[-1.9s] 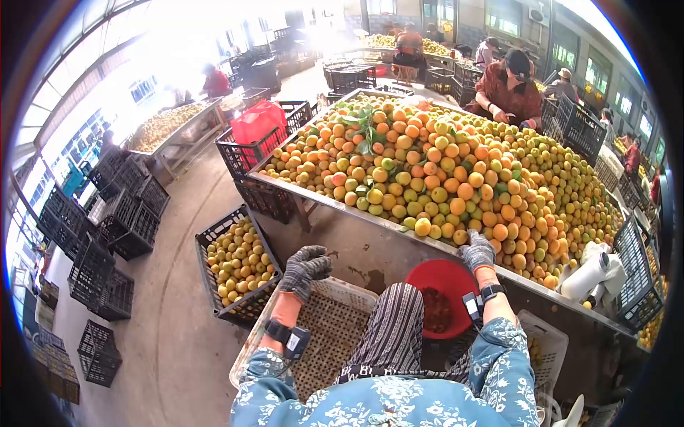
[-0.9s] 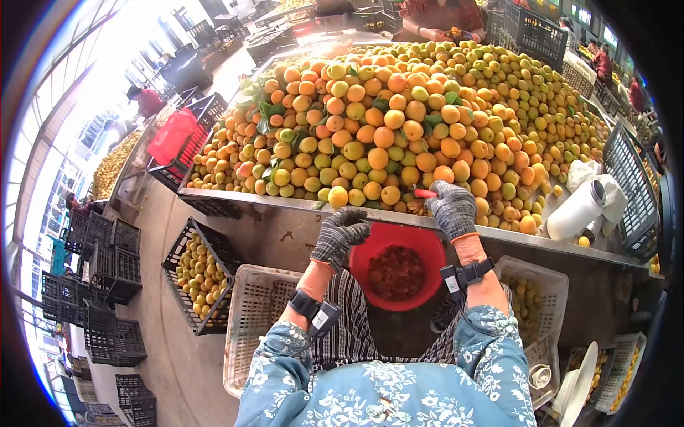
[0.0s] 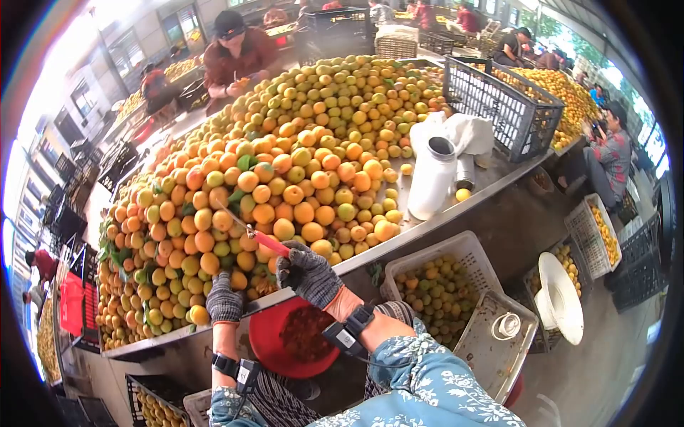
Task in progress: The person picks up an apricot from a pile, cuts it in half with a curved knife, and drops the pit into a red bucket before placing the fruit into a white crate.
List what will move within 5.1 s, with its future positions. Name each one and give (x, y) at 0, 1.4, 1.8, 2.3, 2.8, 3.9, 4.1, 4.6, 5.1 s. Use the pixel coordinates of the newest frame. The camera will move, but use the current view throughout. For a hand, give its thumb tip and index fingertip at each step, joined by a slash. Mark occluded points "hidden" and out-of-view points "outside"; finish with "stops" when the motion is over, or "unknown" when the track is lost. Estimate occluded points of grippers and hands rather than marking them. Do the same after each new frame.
curved knife with red handle: (256, 235) (231, 271) (230, 270) (243, 254) (240, 270) (251, 294) (260, 285) (250, 288) (252, 291)
yellow-orange apricot: hidden (201, 278) (209, 278) (210, 278) (233, 285) (243, 303) (245, 297) (236, 288) (218, 290)
left hand: (240, 291)/(229, 271) (209, 286)/(197, 266) (217, 286)/(204, 264) (216, 289)/(205, 264) (254, 297)/(235, 269) (257, 319)/(245, 292) (261, 309)/(246, 286) (250, 293)/(234, 278) (224, 298)/(224, 276)
right hand: (297, 251)/(286, 246) (258, 264)/(257, 273) (254, 288)/(253, 282) (250, 275)/(247, 268) (248, 278)/(250, 279) (258, 302)/(258, 300) (266, 298)/(265, 294) (265, 284)/(257, 314) (259, 291)/(261, 298)

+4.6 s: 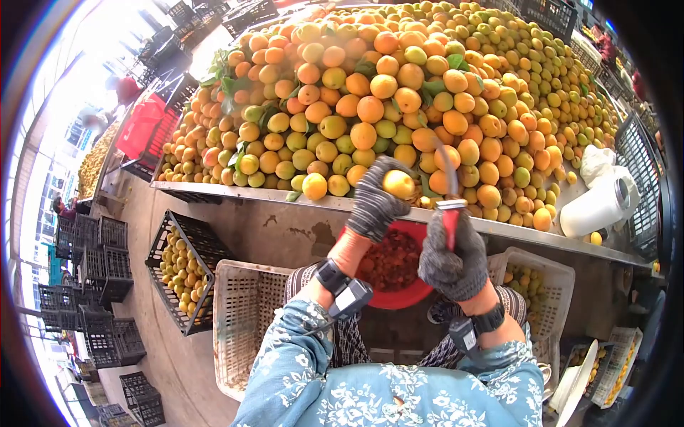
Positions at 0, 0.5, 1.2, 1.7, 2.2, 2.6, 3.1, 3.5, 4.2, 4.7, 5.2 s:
curved knife with red handle: (451, 203) (433, 203) (420, 201) (417, 202) (416, 202) (416, 201) (419, 201) (417, 200) stops
yellow-orange apricot: (399, 185) (387, 177) (403, 182) (393, 171) (393, 170) (396, 169) (399, 170) (403, 179) stops
left hand: (410, 200)/(406, 174) (398, 193)/(400, 164) (397, 178)/(418, 168) (396, 162)/(402, 155) (389, 163)/(400, 153) (390, 160)/(400, 157) (395, 161)/(400, 158) (415, 171)/(411, 171) (404, 164)/(404, 169) (413, 169)/(409, 165) (401, 164)/(400, 165)
right hand: (469, 209)/(441, 238) (447, 209)/(432, 216) (426, 211)/(418, 215) (422, 213)/(415, 219) (419, 217)/(413, 211) (418, 217)/(416, 216) (421, 212)/(414, 216) (419, 208)/(423, 209) (417, 217)/(413, 212) (415, 210)/(417, 209) (414, 214)/(407, 209)

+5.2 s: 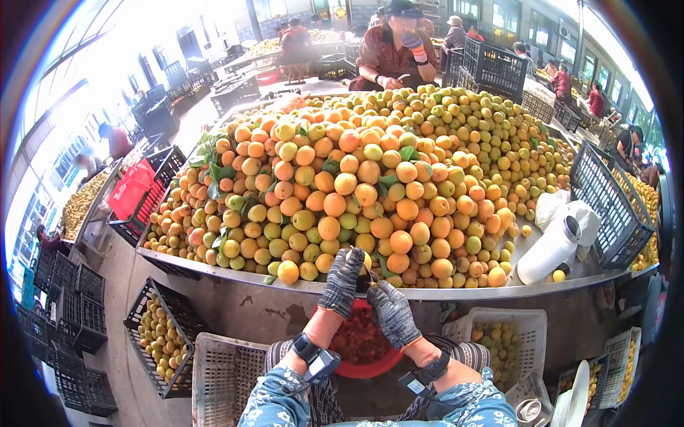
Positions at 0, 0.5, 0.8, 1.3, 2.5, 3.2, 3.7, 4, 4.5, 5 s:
curved knife with red handle: (372, 278) (369, 279) (367, 276) (379, 280) (413, 272) (391, 274) (449, 248) (430, 251) (419, 255) (461, 240)
yellow-orange apricot: (361, 262) (356, 260) (365, 263) (339, 253) (394, 281) (384, 282) (397, 278) (390, 287) (386, 283) (392, 299)
brown apricot pit: hidden hidden hidden hidden hidden hidden (415, 279) (399, 277) (391, 279) (398, 297)
left hand: (360, 251)/(359, 251) (361, 251)/(360, 251) (358, 256)/(365, 260) (335, 243)/(343, 250) (388, 269)/(398, 270) (372, 263)/(390, 265) (391, 293)/(394, 271) (383, 290)/(388, 279) (389, 288)/(394, 275) (402, 315)/(404, 283)
right hand: (372, 291)/(367, 288) (369, 287)/(366, 287) (365, 294)/(358, 289) (380, 292)/(379, 293) (390, 294)/(397, 269) (383, 290)/(391, 270) (425, 277)/(416, 256) (408, 286)/(399, 265) (400, 283)/(392, 263) (442, 245)/(429, 245)

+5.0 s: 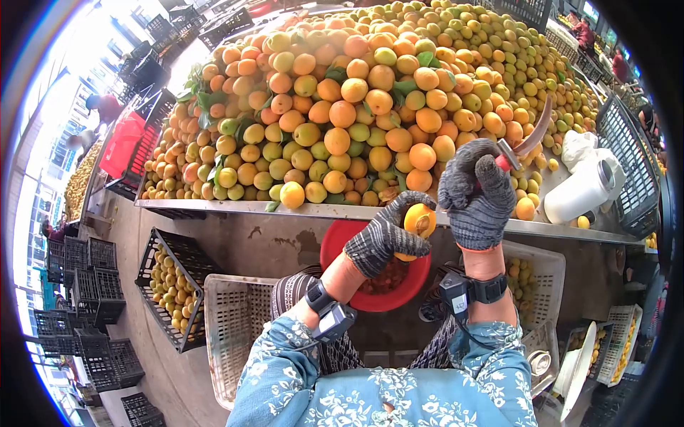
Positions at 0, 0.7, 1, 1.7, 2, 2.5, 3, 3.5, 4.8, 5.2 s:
curved knife with red handle: (510, 155) (479, 163) (479, 161) (420, 187) (439, 186) (444, 188) (394, 231) (411, 229) (339, 248) (367, 235)
yellow-orange apricot: (417, 225) (412, 225) (416, 223) (393, 199) (399, 193) (389, 207) (370, 234) (279, 282) (265, 281) (265, 281)
brown apricot pit: (423, 223) (421, 224) (417, 219) (407, 206) (403, 201) (401, 221) hidden hidden hidden hidden
white plastic crate: (245, 336) (245, 336) (245, 336) (245, 336) (245, 336) (245, 336) (245, 336) (245, 336) (264, 302) (273, 272)
left hand: (429, 246)/(430, 206) (433, 241)/(434, 203) (434, 240)/(431, 206) (416, 222)/(408, 184) (403, 224)/(404, 191) (393, 238)/(394, 214) (379, 243)/(386, 235) (272, 299)/(272, 281) (254, 371)/(256, 371) (247, 332)/(249, 338)
right hand: (486, 159)/(468, 158) (457, 166)/(442, 171) (464, 160)/(451, 173) (404, 206)/(404, 188) (410, 208)/(408, 191) (413, 215)/(408, 203) (384, 251)/(385, 240) (404, 256)/(395, 239) (348, 271)/(337, 260) (368, 259)/(360, 245)

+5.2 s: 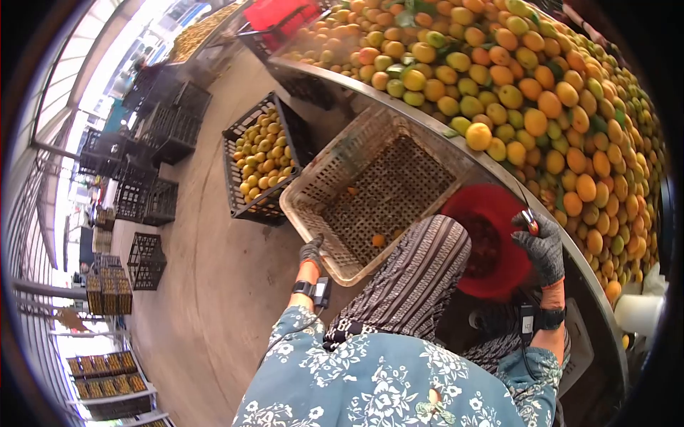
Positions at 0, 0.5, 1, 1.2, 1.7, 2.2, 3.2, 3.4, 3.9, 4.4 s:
curved knife with red handle: (529, 217) (575, 222) (601, 235) (599, 234) (589, 231) (566, 213) (552, 187) (553, 200) (561, 214) (558, 215)
yellow apricot: hidden hidden hidden hidden hidden hidden (516, 137) (533, 147) (551, 172) (552, 172)
left hand: (321, 233)/(317, 240) (451, 208)/(450, 199) (488, 237)/(485, 236) (490, 248)/(487, 248) (515, 259)/(512, 260) (543, 256)/(544, 240) (526, 151)/(523, 126) (548, 169)/(539, 138) (557, 192)/(557, 157) (563, 199)/(559, 159)
right hand: (517, 237)/(517, 220) (556, 233)/(559, 223) (586, 239)/(589, 230) (585, 239)/(590, 228) (574, 238)/(575, 224) (569, 221)/(569, 208) (560, 198)/(546, 193) (562, 208)/(547, 203) (567, 225)/(554, 224) (562, 223)/(549, 220)

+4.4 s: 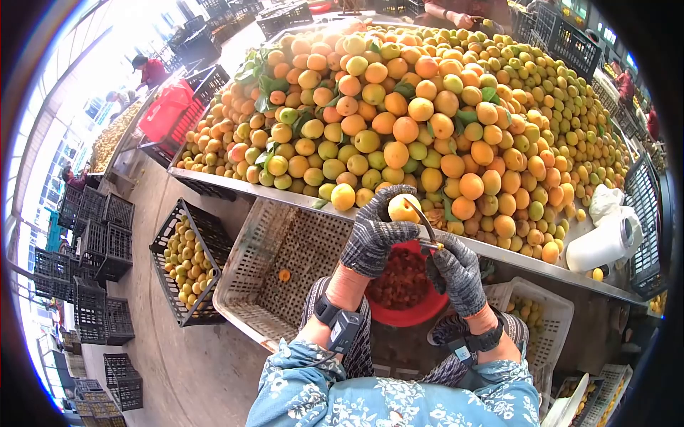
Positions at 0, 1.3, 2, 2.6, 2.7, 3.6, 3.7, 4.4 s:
yellow apricot: (404, 209) (410, 223) (425, 217) (428, 217) (429, 217) (421, 217) (427, 220) (417, 218)
left hand: (421, 231)/(412, 190) (412, 231)/(423, 208) (419, 212)/(435, 207) (427, 213)/(433, 215) (429, 213)/(434, 211) (405, 210)/(414, 206) (411, 213)/(418, 208) (409, 203)/(416, 210)
right hand: (437, 248)/(425, 249) (440, 253)/(425, 250) (441, 246)/(433, 241) (438, 244)/(433, 236) (440, 247)/(435, 241) (432, 249)/(425, 250) (434, 247)/(429, 245) (430, 251)/(432, 235)

